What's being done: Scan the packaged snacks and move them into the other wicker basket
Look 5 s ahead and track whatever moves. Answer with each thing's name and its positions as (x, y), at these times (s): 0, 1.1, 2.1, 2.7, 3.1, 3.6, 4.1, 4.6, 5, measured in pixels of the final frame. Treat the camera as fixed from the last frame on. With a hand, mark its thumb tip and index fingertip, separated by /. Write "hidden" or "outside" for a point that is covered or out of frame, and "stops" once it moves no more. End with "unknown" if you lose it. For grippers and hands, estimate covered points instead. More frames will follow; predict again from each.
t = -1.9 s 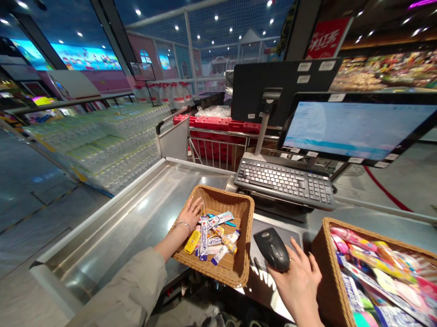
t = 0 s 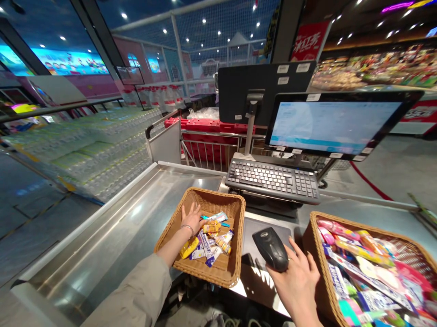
black handheld barcode scanner: (271, 248) (271, 248) (265, 247) (272, 252) (276, 253) (277, 254) (279, 255) (280, 256) (288, 257)
clear pack of yellow-orange candy: (212, 227) (215, 227) (236, 213) (254, 212) (260, 211) (261, 210) (262, 210) (259, 210) (264, 211)
left hand: (207, 220)/(204, 216) (209, 221)/(210, 224) (225, 207)/(225, 207) (243, 205)/(242, 203) (247, 204)/(248, 203) (248, 203)/(249, 201) (247, 202)/(248, 201) (245, 200)/(247, 199) (250, 201)/(251, 200)
right hand: (269, 260)/(271, 252) (270, 259)/(271, 253) (271, 260)/(268, 251) (277, 263)/(275, 252) (283, 265)/(280, 257) (284, 266)/(282, 260) (286, 266)/(282, 256) (289, 268)/(284, 255) (295, 270)/(291, 256)

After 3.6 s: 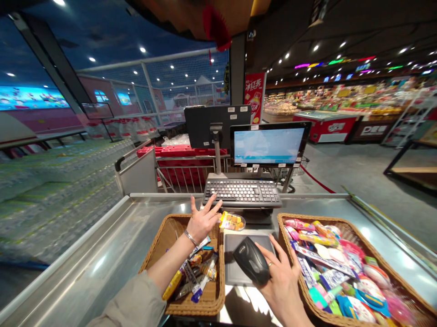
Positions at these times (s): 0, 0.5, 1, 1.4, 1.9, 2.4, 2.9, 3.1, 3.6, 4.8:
black handheld barcode scanner: (252, 260) (253, 260) (254, 261) (260, 259) (276, 263) (294, 267) (327, 282) (351, 292) (420, 323) (288, 251)
clear pack of yellow-orange candy: (232, 222) (233, 221) (230, 221) (234, 221) (248, 222) (262, 222) (285, 228) (295, 232) (329, 249) (352, 253)
left hand: (221, 218)/(223, 216) (221, 217)/(222, 216) (219, 216)/(221, 215) (223, 215)/(224, 215) (237, 216)/(238, 215) (252, 215)/(252, 215) (274, 219)/(274, 218) (285, 223)/(286, 221) (320, 236)/(320, 237) (245, 247)/(239, 221)
right hand: (259, 269)/(256, 264) (260, 269)/(256, 260) (262, 270)/(256, 258) (267, 270)/(262, 258) (282, 272)/(278, 261) (297, 277)/(295, 262) (324, 288)/(329, 276) (344, 298)/(355, 289) (401, 323)/outside (287, 261)/(290, 250)

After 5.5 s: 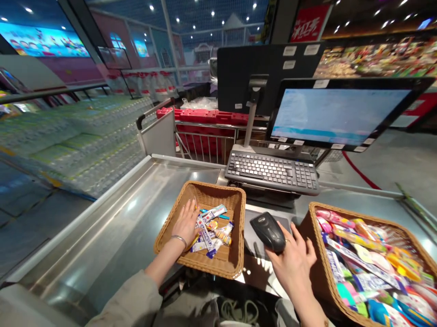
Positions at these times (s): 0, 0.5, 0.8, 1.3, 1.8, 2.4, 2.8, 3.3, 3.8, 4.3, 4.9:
black handheld barcode scanner: (268, 232) (264, 233) (266, 234) (269, 236) (271, 237) (273, 237) (278, 236) (281, 238) (282, 239) (286, 240) (288, 242)
flat yellow candy box: (194, 238) (194, 238) (190, 244) (189, 244) (191, 233) (210, 220) (223, 213) (221, 201) (241, 215) (244, 216) (249, 214)
left hand: (198, 226)/(200, 207) (194, 239)/(194, 221) (198, 234)/(195, 230) (190, 237)/(194, 235) (188, 238)/(191, 233) (206, 219)/(206, 214) (210, 215)/(213, 213) (215, 203)/(214, 201) (235, 209)/(232, 208) (242, 224)/(239, 205) (242, 217)/(243, 209)
right hand: (269, 243)/(271, 235) (264, 243)/(267, 236) (266, 244)/(268, 236) (270, 246)/(272, 237) (272, 248)/(274, 240) (275, 249)/(276, 241) (280, 249)/(281, 242) (283, 251)/(283, 241) (284, 252)/(285, 242) (288, 254)/(289, 243) (290, 255)/(291, 246)

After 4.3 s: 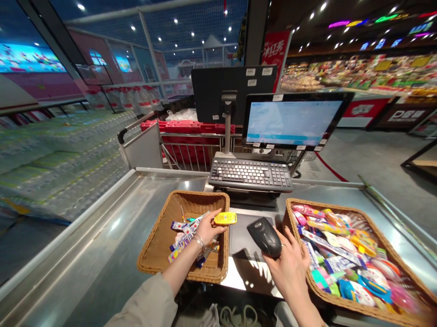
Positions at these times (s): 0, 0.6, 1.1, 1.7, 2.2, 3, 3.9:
black handheld barcode scanner: (265, 237) (266, 238) (266, 240) (269, 241) (270, 242) (276, 243) (303, 254)
flat yellow candy box: (225, 219) (229, 216) (233, 211) (238, 209) (239, 208) (243, 208) (267, 209)
left hand: (227, 228)/(223, 209) (225, 220)/(226, 212) (231, 216)/(229, 209) (237, 213)/(236, 208) (236, 211)/(236, 207) (241, 211)/(240, 206) (266, 213)/(266, 207)
right hand: (267, 249)/(268, 239) (269, 250)/(269, 242) (269, 252)/(268, 241) (272, 254)/(270, 245) (273, 254)/(271, 246) (280, 257)/(277, 247) (305, 266)/(307, 254)

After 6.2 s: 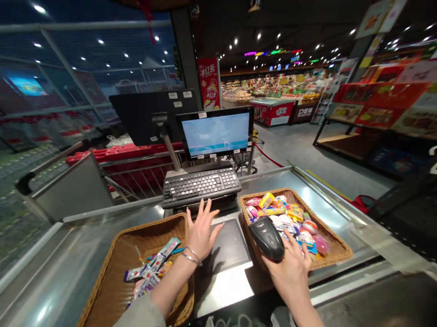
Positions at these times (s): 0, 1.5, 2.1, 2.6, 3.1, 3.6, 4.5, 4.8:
black handheld barcode scanner: (267, 238) (213, 253) (213, 253) (212, 254) (214, 254) stops
flat pink candy box: hidden hidden hidden hidden hidden hidden (145, 284) (150, 273)
left hand: (221, 224)/(220, 213) (135, 292)/(142, 274) (134, 293)/(142, 291) (148, 297)/(149, 296) (147, 297)/(147, 297) (146, 304)/(149, 303) (144, 291)/(145, 295) (140, 276)/(143, 274)
right hand: (264, 248)/(268, 241) (211, 264)/(216, 253) (211, 264)/(216, 255) (212, 265)/(215, 258) (213, 265)/(217, 256) (213, 268)/(217, 261) stops

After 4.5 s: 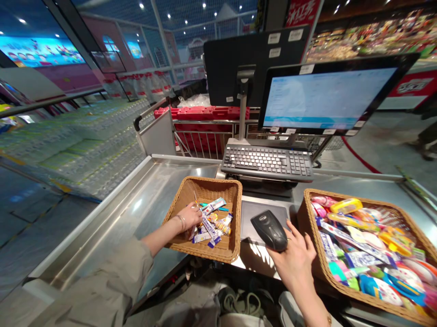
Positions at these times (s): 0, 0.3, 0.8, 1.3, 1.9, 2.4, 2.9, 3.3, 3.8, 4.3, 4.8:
black handheld barcode scanner: (270, 230) (269, 230) (274, 231) (289, 232) (293, 234) (287, 234) (281, 232) (278, 229) (278, 229) (279, 230) (283, 233)
flat pink candy box: (199, 218) (207, 213) (223, 208) (237, 211) (241, 217) (239, 216) (241, 207) (247, 200) (249, 197) stops
left hand: (199, 222)/(198, 225) (201, 212)/(202, 211) (207, 213)/(215, 213) (222, 214)/(230, 212) (227, 221)/(235, 218) (226, 217)/(235, 211) (228, 207)/(237, 201) (235, 200)/(244, 195) (237, 197)/(246, 192) stops
right hand: (268, 242)/(271, 234) (268, 240)/(270, 235) (274, 242)/(276, 235) (288, 242)/(290, 234) (292, 245)/(293, 236) (289, 246)/(289, 237) (286, 245)/(284, 234) (287, 242)/(282, 228) (289, 242)/(282, 225) (289, 243)/(283, 228) (295, 247)/(287, 230)

